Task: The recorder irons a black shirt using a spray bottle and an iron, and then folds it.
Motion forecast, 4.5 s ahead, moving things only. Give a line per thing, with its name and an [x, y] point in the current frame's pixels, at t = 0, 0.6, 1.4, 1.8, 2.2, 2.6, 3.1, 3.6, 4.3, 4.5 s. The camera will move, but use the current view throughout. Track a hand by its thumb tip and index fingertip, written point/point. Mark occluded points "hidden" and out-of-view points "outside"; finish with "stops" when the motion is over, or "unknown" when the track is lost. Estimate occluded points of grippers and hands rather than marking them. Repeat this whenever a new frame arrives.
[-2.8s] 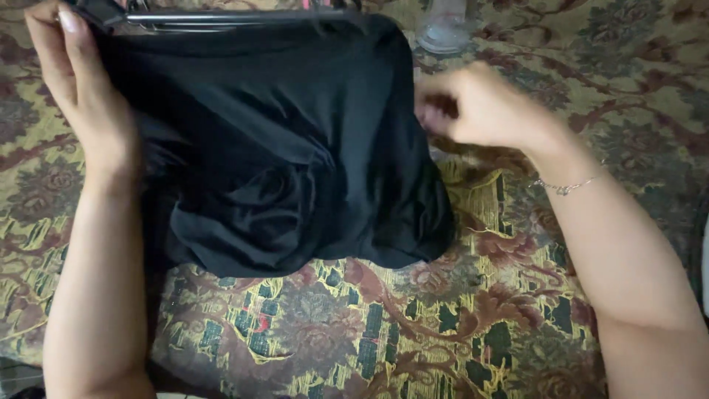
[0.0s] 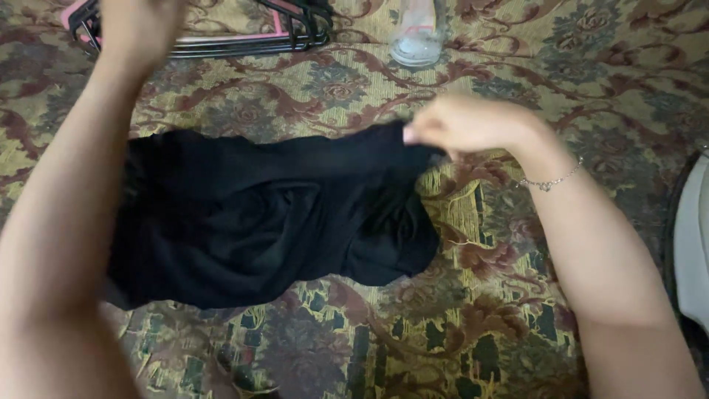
black T-shirt: [277, 216] [274, 184] [319, 179] [306, 156] [339, 154] [322, 167] [299, 180] [332, 165] [326, 168] [345, 162]
left hand: outside/[167, 12] [197, 243]/[193, 197] [285, 157]/[307, 124] [358, 191]/[324, 92] [354, 177]/[362, 111] [268, 119]/[300, 110] [256, 96]/[282, 97] [136, 97]/[146, 74] [353, 230]/[365, 193] [354, 235]/[363, 196]
right hand: [411, 137]/[439, 149] [398, 245]/[423, 220] [552, 82]/[572, 78] [400, 192]/[414, 182] [458, 86]/[469, 110] [545, 52]/[555, 65] [342, 204]/[353, 198] unknown

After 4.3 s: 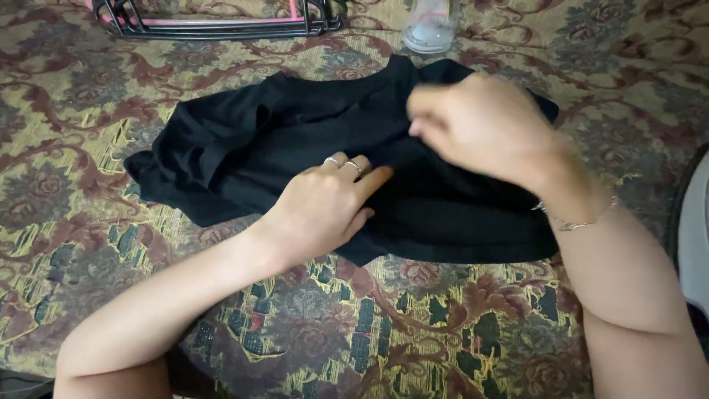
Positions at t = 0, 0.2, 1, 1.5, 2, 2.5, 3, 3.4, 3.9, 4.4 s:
black T-shirt: [343, 150] [363, 144] [369, 174] [366, 159] [368, 181] [363, 146] [378, 191] [384, 199] [378, 193] [358, 158]
left hand: [367, 212]/[380, 176] [368, 218]/[378, 179] [303, 96]/[302, 84] [214, 46]/[210, 26] [347, 168]/[348, 139] [159, 104]/[162, 89] [248, 141]/[261, 130] [334, 204]/[356, 147] [340, 156]/[330, 146] [241, 30]/[274, 25]
right hand: [421, 126]/[426, 122] [497, 20]/[499, 25] [481, 144]/[491, 133] [581, 107]/[582, 95] [410, 164]/[408, 137] [625, 99]/[616, 92] [552, 130]/[539, 107] [460, 140]/[450, 127] [446, 85]/[440, 78] [453, 227]/[461, 222]

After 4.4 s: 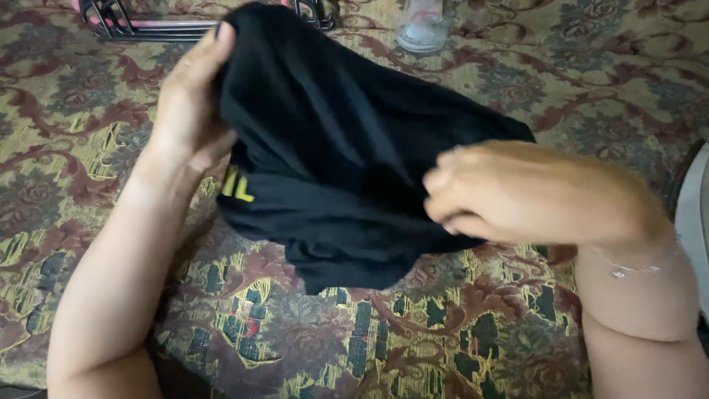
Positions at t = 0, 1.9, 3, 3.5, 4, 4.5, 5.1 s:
black T-shirt: [349, 161] [377, 170] [384, 212] [381, 218] [381, 208] [380, 199] [371, 217]
left hand: [228, 34]/[262, 29] [295, 149]/[300, 58] [228, 101]/[226, 90] [277, 208]/[285, 191] [303, 134]/[297, 117] [248, 98]/[248, 84] [290, 106]/[286, 93]

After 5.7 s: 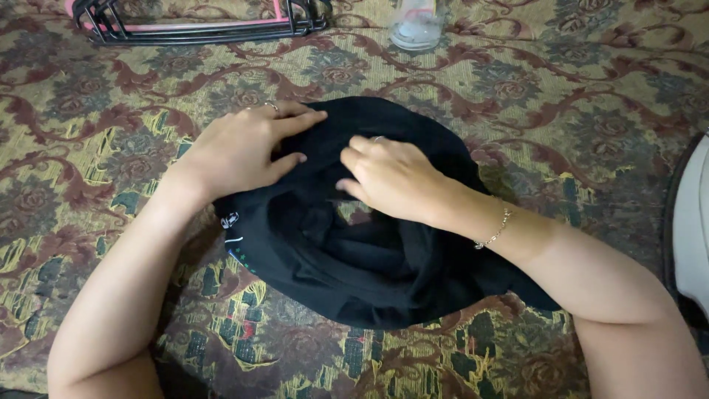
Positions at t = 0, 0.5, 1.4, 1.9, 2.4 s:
black T-shirt: [371, 222] [370, 211] [381, 225] [381, 197] [390, 241]
left hand: [301, 156]/[315, 125] [188, 56]/[186, 43] [316, 155]/[319, 131] [260, 138]/[258, 134] [357, 198]/[348, 191]
right hand: [342, 190]/[362, 170] [426, 206]/[449, 191] [367, 127]/[348, 117] [443, 45]/[419, 50] [401, 202]/[387, 206]

